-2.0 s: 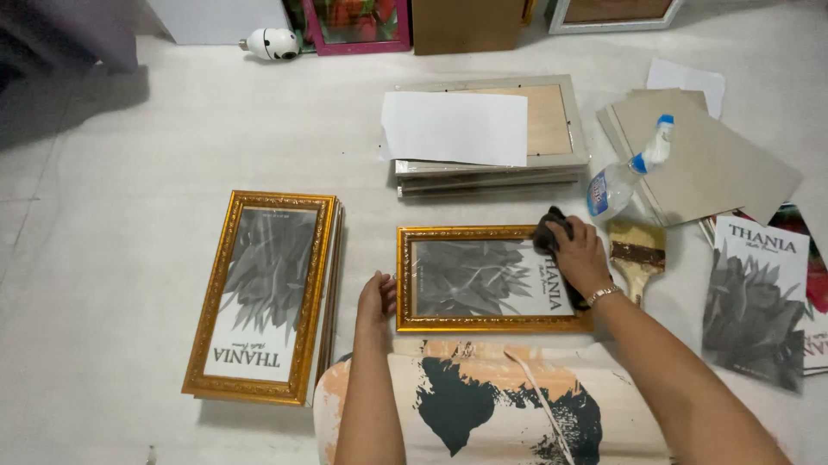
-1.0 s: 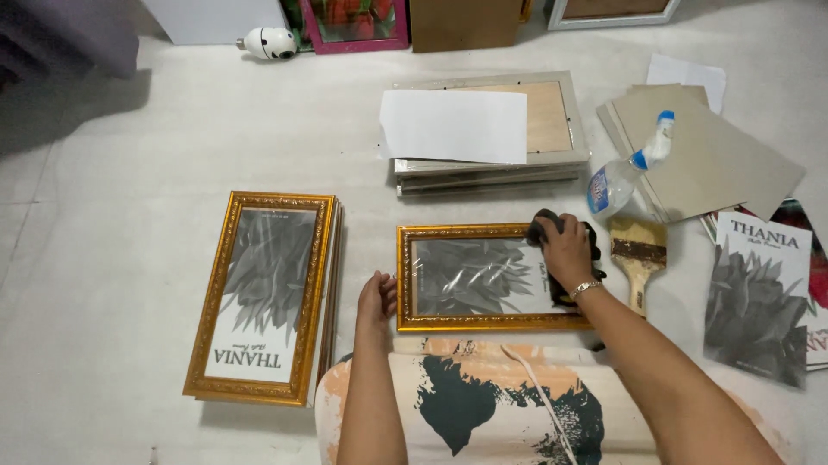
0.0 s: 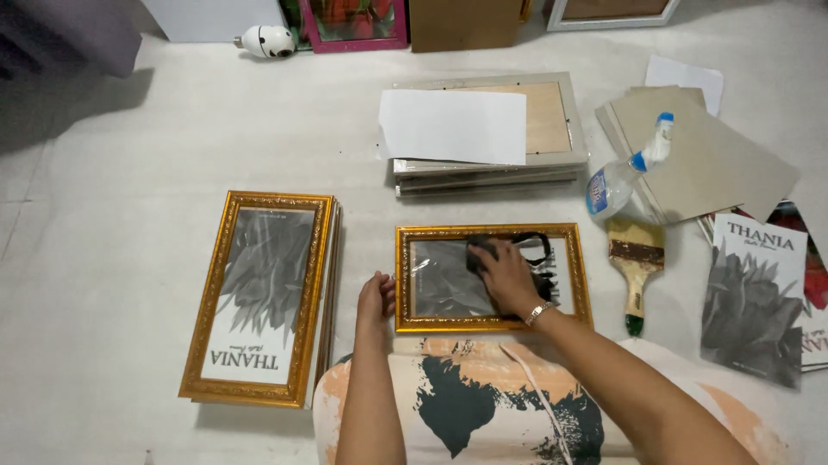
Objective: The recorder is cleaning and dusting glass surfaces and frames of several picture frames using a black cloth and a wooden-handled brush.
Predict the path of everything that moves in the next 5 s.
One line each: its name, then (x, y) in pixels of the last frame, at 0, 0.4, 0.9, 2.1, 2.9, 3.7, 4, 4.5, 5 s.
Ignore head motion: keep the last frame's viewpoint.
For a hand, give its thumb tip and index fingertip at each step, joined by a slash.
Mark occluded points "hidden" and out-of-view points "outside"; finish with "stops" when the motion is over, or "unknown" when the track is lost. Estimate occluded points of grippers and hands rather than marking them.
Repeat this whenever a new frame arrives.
black cloth: (494, 262) (474, 293) (453, 276) (441, 262) (433, 290) (566, 256) (520, 273) (453, 280) (538, 282)
right hand: (485, 272)/(470, 245) (466, 304)/(450, 293) (440, 288)/(426, 270) (421, 262)/(405, 258) (418, 297)/(404, 280) (559, 251)/(568, 233) (504, 266)/(514, 245) (448, 294)/(437, 265) (520, 287)/(524, 262)

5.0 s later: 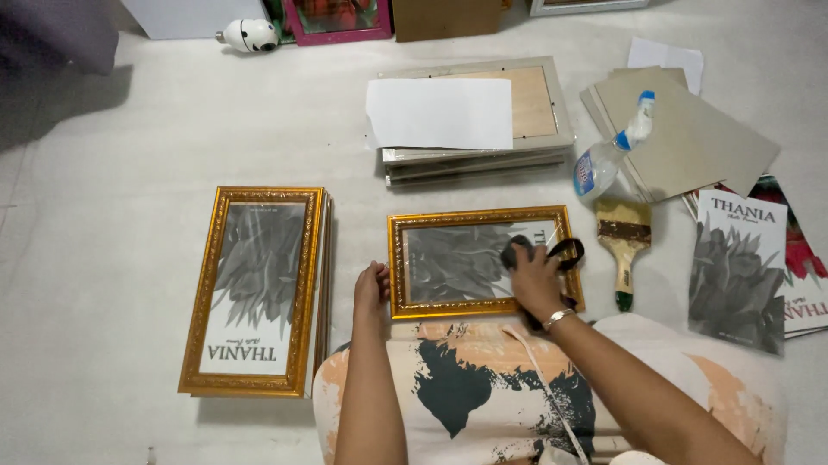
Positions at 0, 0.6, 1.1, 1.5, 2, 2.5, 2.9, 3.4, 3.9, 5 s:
black cloth: (530, 265) (452, 285) (570, 290) (538, 267) (476, 281) (490, 266) (490, 250) (424, 243) (557, 227) (451, 294)
right hand: (513, 271)/(516, 246) (453, 302)/(440, 284) (552, 286)/(535, 272) (541, 240)/(541, 225) (461, 295)/(452, 258) (475, 275)/(467, 255) (478, 256)/(483, 231) (417, 244)/(406, 220) (552, 234)/(551, 206) (444, 311)/(424, 292)

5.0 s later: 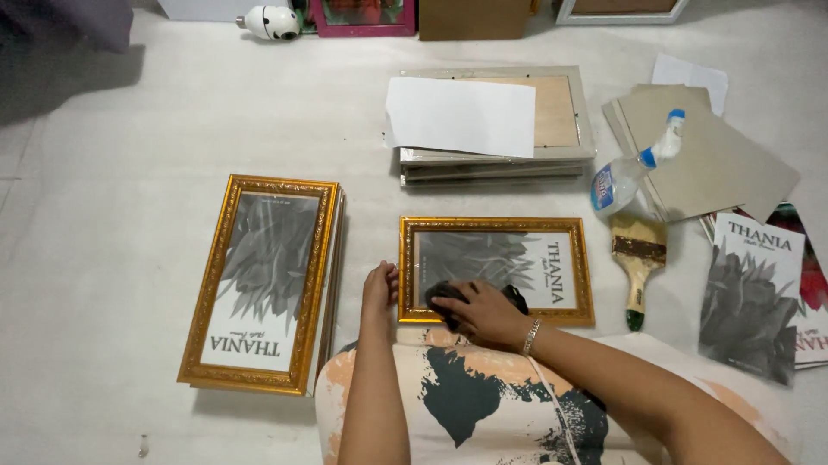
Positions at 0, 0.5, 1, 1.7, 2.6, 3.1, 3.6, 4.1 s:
black cloth: (461, 302) (452, 269) (436, 231) (439, 294) (427, 277) (518, 266) (430, 260) (518, 255)
left hand: (385, 261)/(393, 267) (387, 259)/(395, 266) (387, 260)/(395, 265) (457, 298)/(433, 268) (423, 272)/(430, 249) (538, 274)/(540, 241) (431, 248)/(428, 234) (536, 254)/(534, 227)
right hand: (452, 319)/(433, 299) (444, 281)/(425, 254) (431, 231)/(416, 213) (547, 292)/(540, 268) (586, 260)/(582, 253) (576, 257)/(573, 252) stops

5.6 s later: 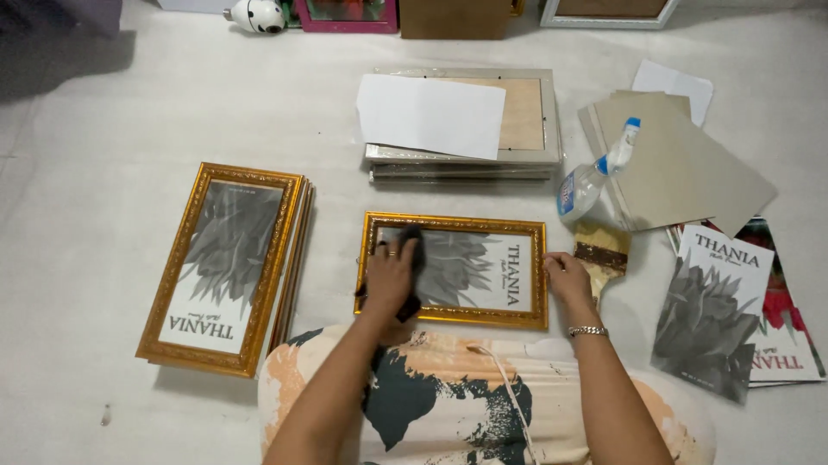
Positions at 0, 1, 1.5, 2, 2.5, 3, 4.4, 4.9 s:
black cloth: (399, 267) (419, 294) (427, 291) (470, 293) (439, 276) (487, 249) (432, 253) (417, 301)
left hand: (404, 260)/(414, 240) (426, 302)/(443, 284) (441, 308)/(454, 292) (480, 302)/(499, 294) (449, 284)/(466, 269) (512, 247)/(527, 225) (446, 247)/(463, 229) (418, 315)/(434, 293)

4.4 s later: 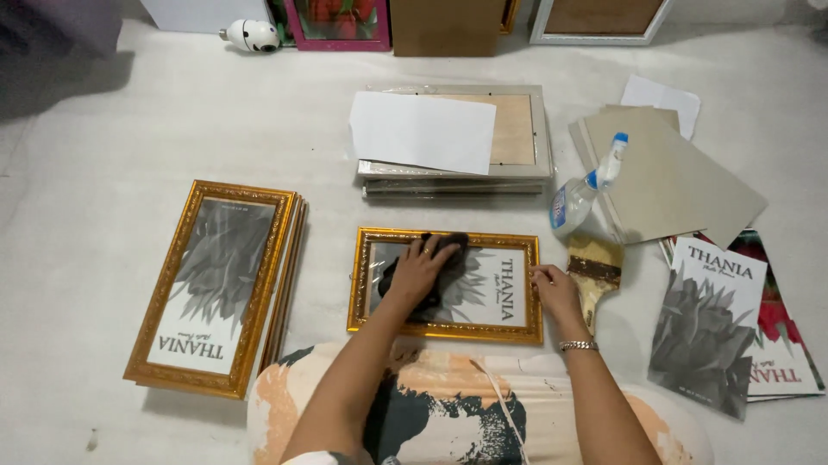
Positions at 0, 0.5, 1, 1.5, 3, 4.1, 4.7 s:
black cloth: (424, 269) (409, 317) (398, 269) (373, 288) (441, 318) (487, 272) (506, 306)
left hand: (438, 263)/(456, 245) (411, 332)/(426, 309) (404, 263)/(417, 239) (378, 287)/(388, 260) (455, 326)/(471, 305) (494, 260)/(504, 232) (525, 301)/(542, 281)
right hand: (538, 275)/(532, 271) (536, 277)/(529, 273) (538, 279)/(532, 275) (532, 279)/(528, 275) (529, 280)/(524, 275) (541, 273)/(535, 269) (554, 268)/(546, 263)

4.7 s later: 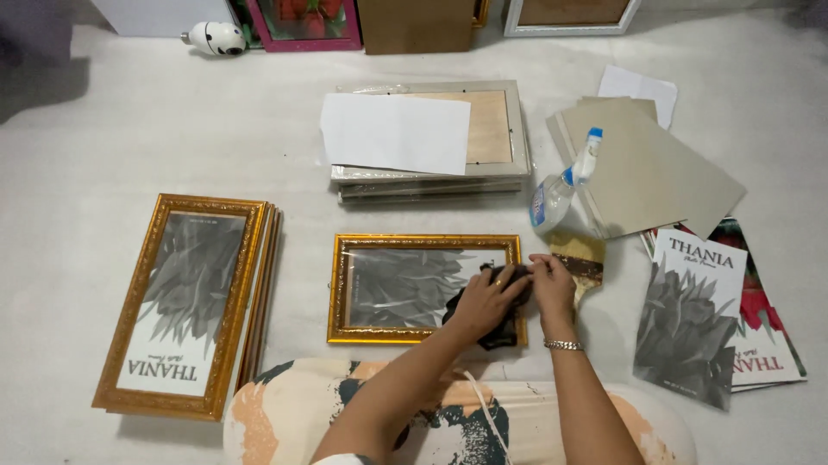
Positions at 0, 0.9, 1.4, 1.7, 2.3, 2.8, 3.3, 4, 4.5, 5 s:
black cloth: (492, 304) (360, 274) (501, 289) (442, 290) (404, 294) (472, 309) (355, 305) (454, 316) (340, 320) (487, 318)
left hand: (511, 297)/(527, 276) (353, 258)/(337, 238) (511, 284)/(514, 256) (448, 282)/(465, 261) (411, 296)/(415, 265) (483, 302)/(500, 280) (362, 300)/(371, 271) (472, 324)/(485, 303) (359, 330)/(375, 314) (534, 337)/(543, 324)

